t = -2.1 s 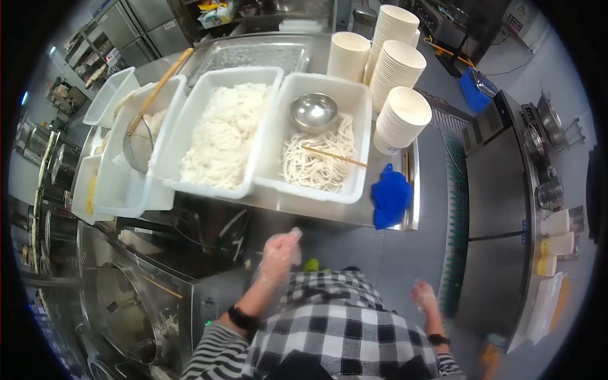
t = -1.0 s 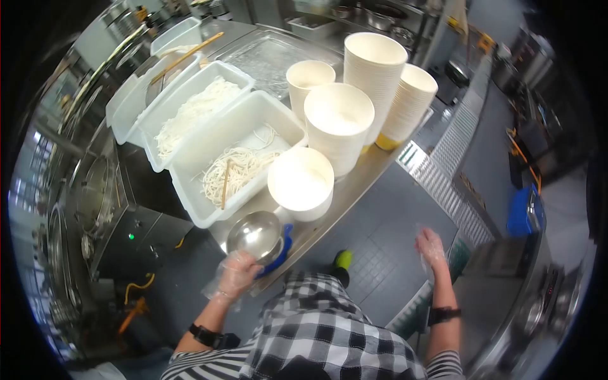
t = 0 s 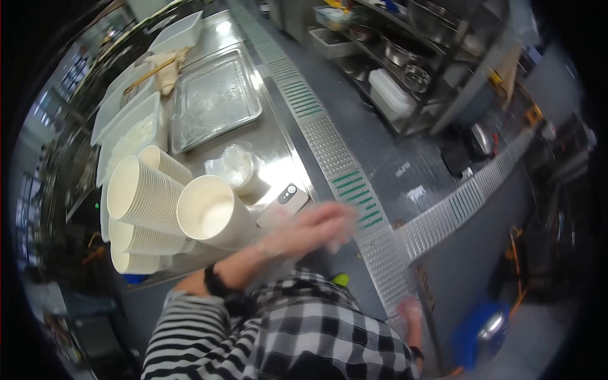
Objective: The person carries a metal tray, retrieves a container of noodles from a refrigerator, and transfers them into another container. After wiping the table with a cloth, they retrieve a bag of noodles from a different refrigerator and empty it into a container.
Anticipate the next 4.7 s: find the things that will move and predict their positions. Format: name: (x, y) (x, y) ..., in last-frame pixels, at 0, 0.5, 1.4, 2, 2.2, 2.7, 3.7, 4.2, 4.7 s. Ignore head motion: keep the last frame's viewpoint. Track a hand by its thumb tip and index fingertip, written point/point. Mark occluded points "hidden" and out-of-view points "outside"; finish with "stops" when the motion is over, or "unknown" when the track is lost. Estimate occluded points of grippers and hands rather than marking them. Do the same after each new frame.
rectangular metal tray: (213, 98) (213, 98) (262, 60) (466, 164) (495, 165) (524, 159) (550, 161) (572, 177) (566, 201)
left hand: (343, 222)/(355, 219) (249, 113)/(238, 116) (263, 73)/(262, 74) (469, 130)/(470, 130) (502, 141)/(503, 142) (528, 137)/(527, 139) (550, 121)/(550, 125) (552, 143)/(549, 143) (539, 159)/(539, 159)
right hand: (403, 302)/(404, 297) (433, 258)/(435, 256) (441, 219)/(440, 218) (496, 190)/(483, 193) (512, 188)/(502, 191) (535, 176)/(532, 177) (562, 192)/(562, 193) (573, 194)/(573, 194) (561, 216)/(561, 218)

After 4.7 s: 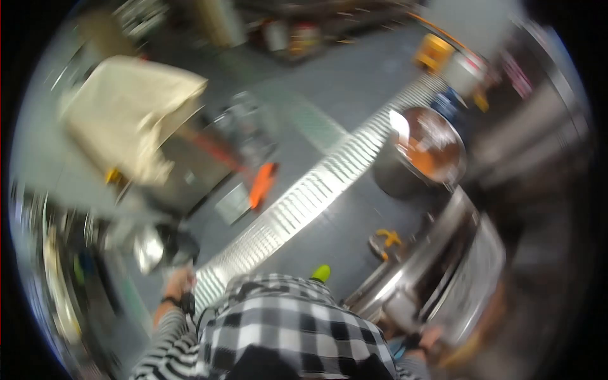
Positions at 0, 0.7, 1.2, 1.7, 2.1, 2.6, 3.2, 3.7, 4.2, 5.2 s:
left hand: (193, 277)/(191, 278) (195, 345)/(196, 344) (135, 327)/(137, 327) (153, 346)/(154, 347) (139, 348)/(141, 350) (63, 265)/(65, 264) (49, 244)/(49, 244) (47, 213)/(46, 215) (48, 213)/(48, 215) (65, 144)/(66, 141)
right hand: (430, 324)/(433, 326) (280, 239)/(281, 244) (175, 251)/(178, 253) (134, 248)/(136, 249) (107, 254)/(109, 254) (93, 254)/(94, 253) (75, 229)/(77, 230) (75, 203)/(77, 203) (67, 180)/(69, 179) (75, 135)/(77, 131)

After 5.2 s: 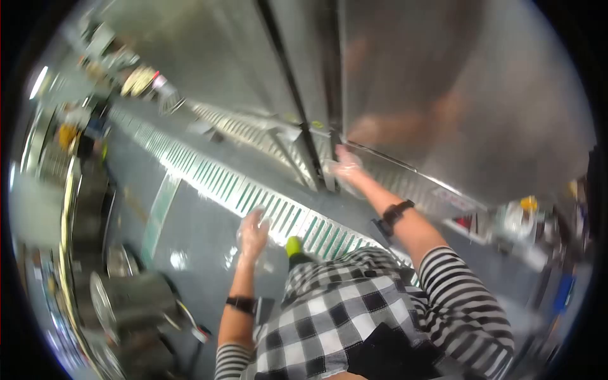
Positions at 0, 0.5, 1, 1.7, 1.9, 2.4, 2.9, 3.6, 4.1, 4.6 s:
steel refrigerator door: (404, 190) (383, 175) (417, 259) (495, 226) stops
large white bin full of noodles: hidden hidden (386, 159) (386, 159) (391, 165) (395, 186) (401, 200) (408, 223) (421, 287) (447, 327)
left hand: (266, 223)/(258, 209) (289, 121)/(290, 116) (300, 162)/(300, 158) (357, 140)/(347, 139) (359, 149)/(355, 151) (352, 212)/(355, 218) (342, 142)/(338, 137) (375, 161)/(374, 157) (395, 191)/(397, 190) (454, 219)/(455, 214)
right hand: (328, 163)/(336, 147) (323, 151)/(329, 137) (377, 331)/(381, 326) (386, 301)/(396, 298) (363, 291)/(367, 289) (385, 221)/(382, 225) (387, 256)/(387, 255) (406, 275)/(402, 278) (407, 353)/(404, 356) outside

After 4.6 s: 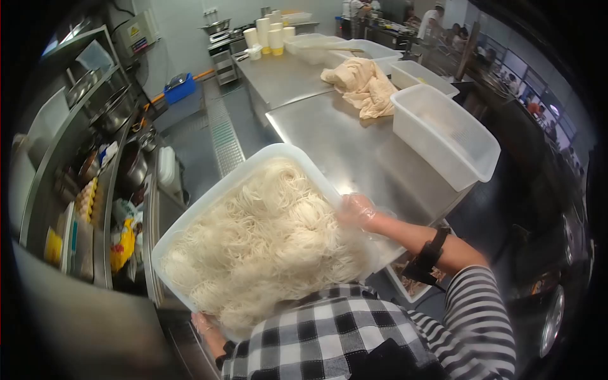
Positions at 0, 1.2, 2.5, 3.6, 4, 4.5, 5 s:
steel refrigerator door: (166, 218) (166, 218) (166, 218) (176, 222) (183, 218) (224, 258) (238, 338)
large white bin full of noodles: (261, 245) (328, 177) (341, 155) (310, 77) stops
left hand: (196, 310)/(194, 307) (256, 137)/(255, 139) (283, 135)/(275, 134) (152, 193)/(139, 197) (159, 198)/(152, 210) (214, 230)/(211, 236) (279, 344)/(270, 349)
right hand: (340, 213)/(343, 210) (403, 194)/(409, 198) (407, 164)/(409, 166) (317, 142)/(321, 138) (328, 184)/(328, 176) (359, 221)/(357, 215) (367, 252)/(363, 243)

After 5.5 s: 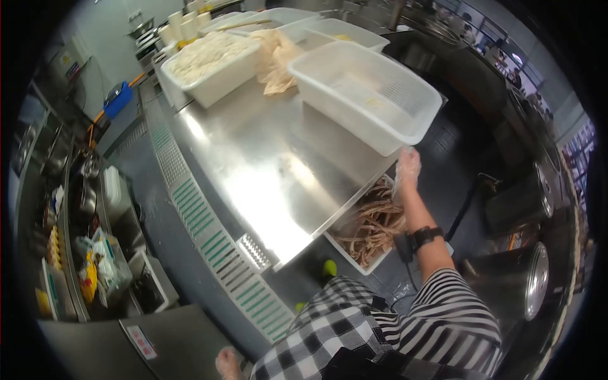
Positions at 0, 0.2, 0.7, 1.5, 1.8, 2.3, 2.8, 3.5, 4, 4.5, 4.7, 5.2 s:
empty white plastic basket: (366, 93) (365, 95) (403, 134) (481, 268) (500, 307) (528, 325) (547, 327) (554, 311) (554, 298) (554, 286) (557, 282) (557, 281)
left hand: (229, 351)/(228, 351) (230, 304)/(229, 303) (308, 182)/(309, 181) (478, 233)/(476, 231) (512, 280)/(509, 279) (539, 305)/(536, 304) (557, 311)/(555, 312) (571, 243)/(568, 240) unknown
right hand: (404, 150)/(409, 147) (415, 129)/(416, 131) (454, 195)/(454, 188) (470, 336)/(474, 334) (473, 368)/(470, 365) (502, 373)/(500, 367) (522, 361)/(518, 361) (546, 338)/(544, 339) unknown

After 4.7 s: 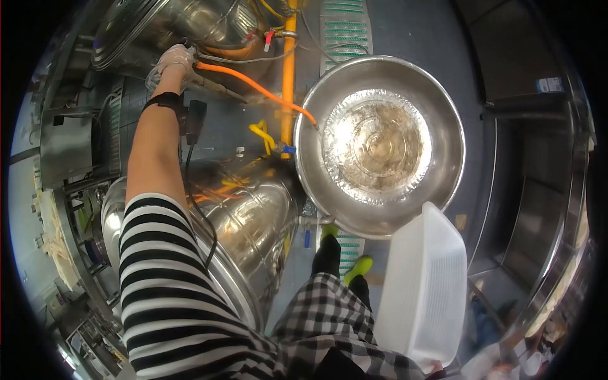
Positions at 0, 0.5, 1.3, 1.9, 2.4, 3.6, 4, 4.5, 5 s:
empty white plastic basket: (423, 290) (423, 288) (433, 254) (422, 154) (381, 163) (383, 148) (409, 178) (434, 237) (450, 254)
left hand: (190, 57)/(185, 51) (190, 53)/(183, 50) (249, 71)/(243, 82) (329, 286)/(325, 285) (333, 284)/(330, 282) (342, 266)/(340, 264) (338, 278)/(336, 275) (142, 311)/(130, 314) (123, 302)/(120, 295)
right hand: (413, 372)/(430, 363) (412, 372)/(431, 359) (474, 301)/(472, 297) (421, 143)/(433, 133) (424, 196)/(422, 196) (393, 197)/(389, 201) (435, 207)/(428, 205) (473, 249)/(477, 243) (492, 275)/(489, 264)

